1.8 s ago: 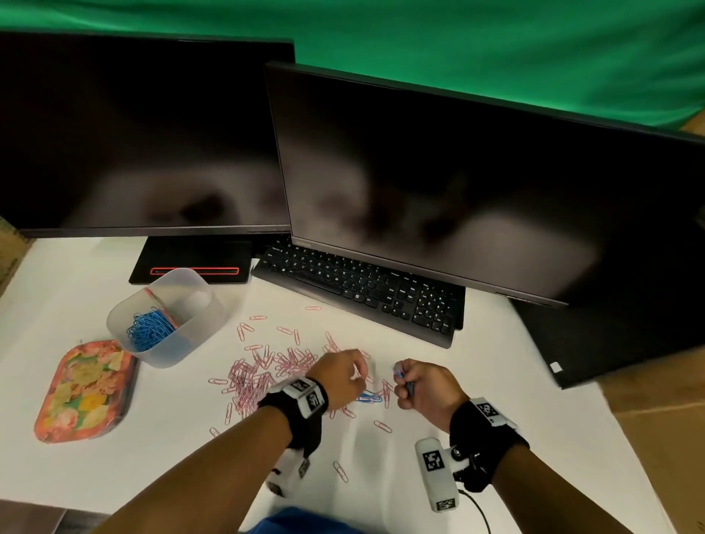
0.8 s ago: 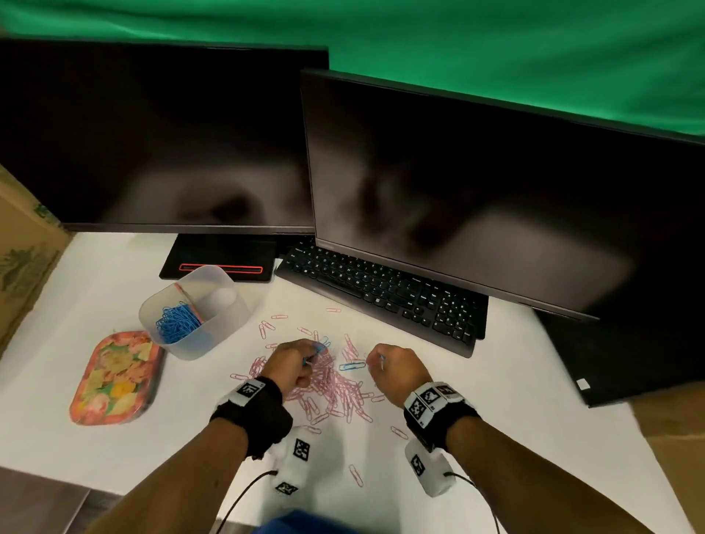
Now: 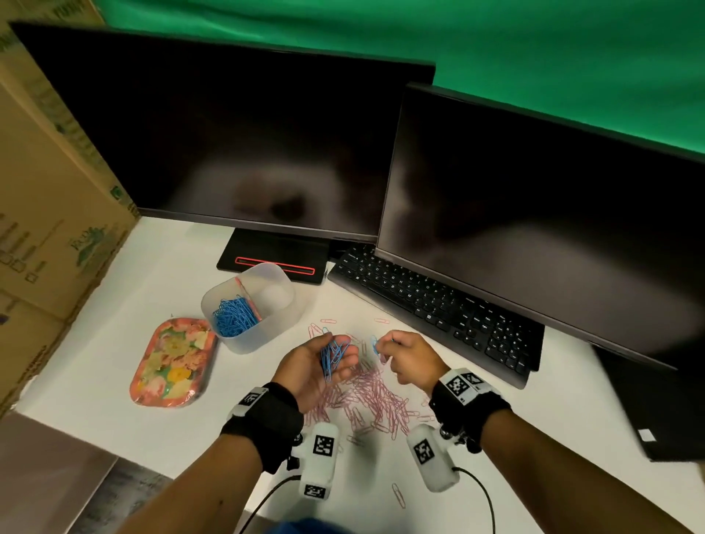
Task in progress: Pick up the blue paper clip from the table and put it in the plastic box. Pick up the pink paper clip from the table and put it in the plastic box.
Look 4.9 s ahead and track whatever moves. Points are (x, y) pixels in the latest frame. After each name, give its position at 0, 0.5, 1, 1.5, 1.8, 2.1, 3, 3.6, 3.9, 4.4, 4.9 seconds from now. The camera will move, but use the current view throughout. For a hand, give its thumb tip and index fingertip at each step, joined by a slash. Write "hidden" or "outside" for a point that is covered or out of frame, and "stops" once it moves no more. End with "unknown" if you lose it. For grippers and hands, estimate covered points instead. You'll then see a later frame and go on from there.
bunch of blue paper clips: (332, 356) (221, 312) (234, 315) stops
bunch of pink paper clips: (369, 399) (369, 399) (369, 399) (328, 403) (372, 403) (336, 393) (359, 411) (368, 404) (369, 397) (350, 351) (276, 271)
left hand: (329, 335)/(348, 342) (204, 279)/(226, 289) (263, 326)/(276, 321) (326, 363)/(329, 324) (324, 396)/(350, 358) (286, 431)/(281, 365) (340, 447)/(347, 375) (360, 424)/(363, 389) (351, 404)/(359, 406) (339, 359)/(343, 353) (270, 283)/(268, 278)
right hand: (378, 347)/(380, 353) (236, 294)/(232, 305) (367, 323)/(357, 312) (350, 400)/(332, 364) (424, 399)/(425, 355) (378, 398)/(377, 354) (389, 434)/(388, 420) (368, 434)/(370, 384) (366, 404)/(364, 405) (356, 365)/(348, 364) (274, 290)/(277, 285)

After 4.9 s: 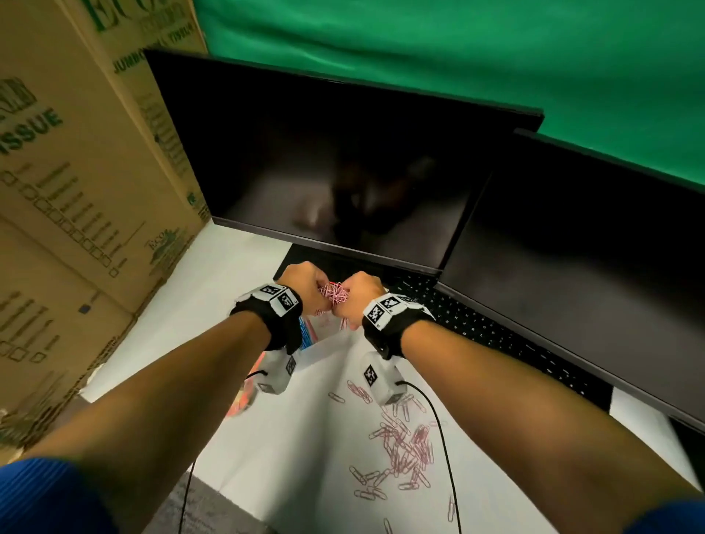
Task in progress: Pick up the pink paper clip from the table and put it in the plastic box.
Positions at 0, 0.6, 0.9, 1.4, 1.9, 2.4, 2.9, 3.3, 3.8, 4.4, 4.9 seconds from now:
bunch of pink paper clips: (335, 293) (328, 320) stops
bunch of pink paper clips: (403, 446) (403, 446) (403, 446) (372, 480) (379, 452) (407, 469) (405, 460) (397, 452) (404, 442) (401, 409) (334, 303)
left hand: (332, 306)/(329, 301) (319, 313)/(331, 300) (315, 295)/(327, 299) (356, 441)/(359, 388) (351, 438)/(357, 383) outside/(374, 435) (388, 488)/(372, 420) (383, 472)/(380, 447) (391, 447)/(397, 439) (388, 418)/(398, 416) (336, 317)/(333, 312)
right hand: (334, 314)/(337, 308) (336, 308)/(335, 303) (387, 369)/(379, 348) (393, 461)/(369, 421) (394, 441)/(393, 398) (456, 473)/(468, 424) (443, 520)/(444, 514) (412, 480)/(408, 461) (398, 453)/(399, 423) (403, 417)/(392, 416) (342, 312)/(338, 318)

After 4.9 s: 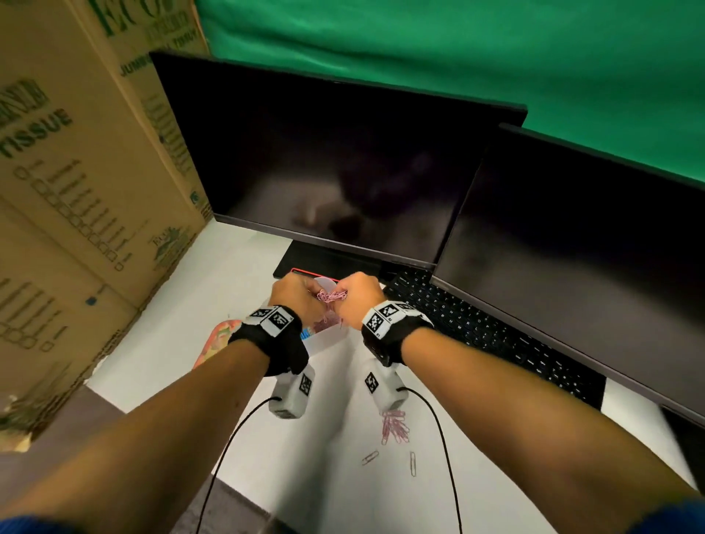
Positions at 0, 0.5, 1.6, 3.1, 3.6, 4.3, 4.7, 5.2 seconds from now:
bunch of pink paper clips: (331, 295) (323, 315) stops
small bunch of pink paper clips: (393, 426) (393, 426) (405, 454) (355, 399) (354, 401) (355, 403) (357, 410) (360, 410)
left hand: (333, 309)/(329, 304) (320, 299)/(326, 295) (389, 445)/(398, 442) (354, 377)/(366, 387) (354, 368)/(370, 388) (360, 368)/(374, 392) (361, 375)/(375, 398) (362, 378)/(377, 396)
right hand: (338, 304)/(335, 310) (355, 296)/(342, 293) (410, 476)/(414, 434) (408, 431)/(400, 392) (409, 513)/(390, 488) (438, 490)/(402, 472) (432, 485)/(425, 483) (401, 403)/(394, 401)

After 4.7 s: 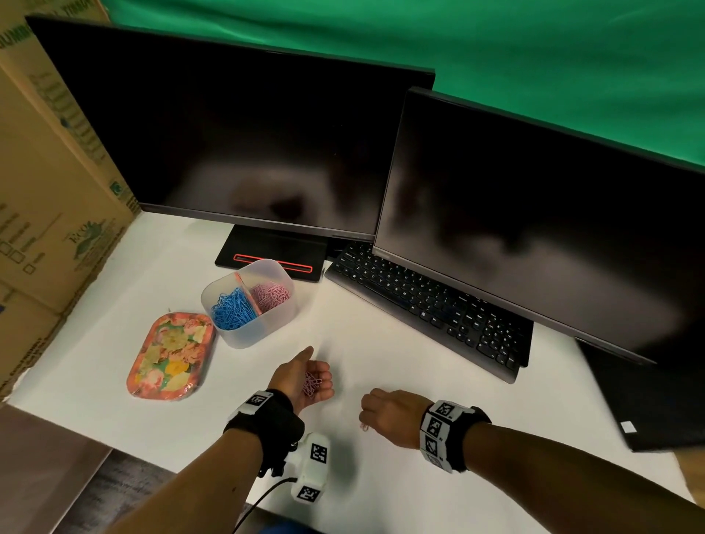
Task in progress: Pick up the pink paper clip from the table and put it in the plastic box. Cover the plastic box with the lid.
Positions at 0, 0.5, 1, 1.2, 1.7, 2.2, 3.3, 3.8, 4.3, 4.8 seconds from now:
small bunch of pink paper clips: (313, 384) (316, 384) (297, 328) (258, 291) (277, 293) (269, 296) (269, 296) hidden hidden hidden
orange floral lid: (171, 355) (171, 355) (171, 355) (171, 355) (171, 355) (171, 355) (148, 295) (253, 279) (250, 278) (267, 291)
clear plastic box: (249, 304) (249, 304) (249, 304) (249, 304) (249, 304) (249, 304) (249, 304) (249, 304) (252, 309) (273, 316)
left hand: (313, 350)/(327, 369) (313, 352)/(329, 367) (286, 308)/(307, 310) (250, 271)/(266, 274) (269, 252)/(272, 263) (218, 296)/(208, 278) (191, 328)/(137, 285) (257, 327)/(257, 265) (253, 326)/(255, 257) (248, 297)/(249, 293)
right hand: (389, 441)/(382, 440) (353, 370)/(347, 370) (335, 306)/(326, 292) (399, 316)/(386, 315) (380, 399)/(376, 391) (379, 412)/(367, 396) (293, 276)/(285, 265) (283, 290)/(270, 254) (277, 286)/(264, 255) (308, 305)/(303, 301)

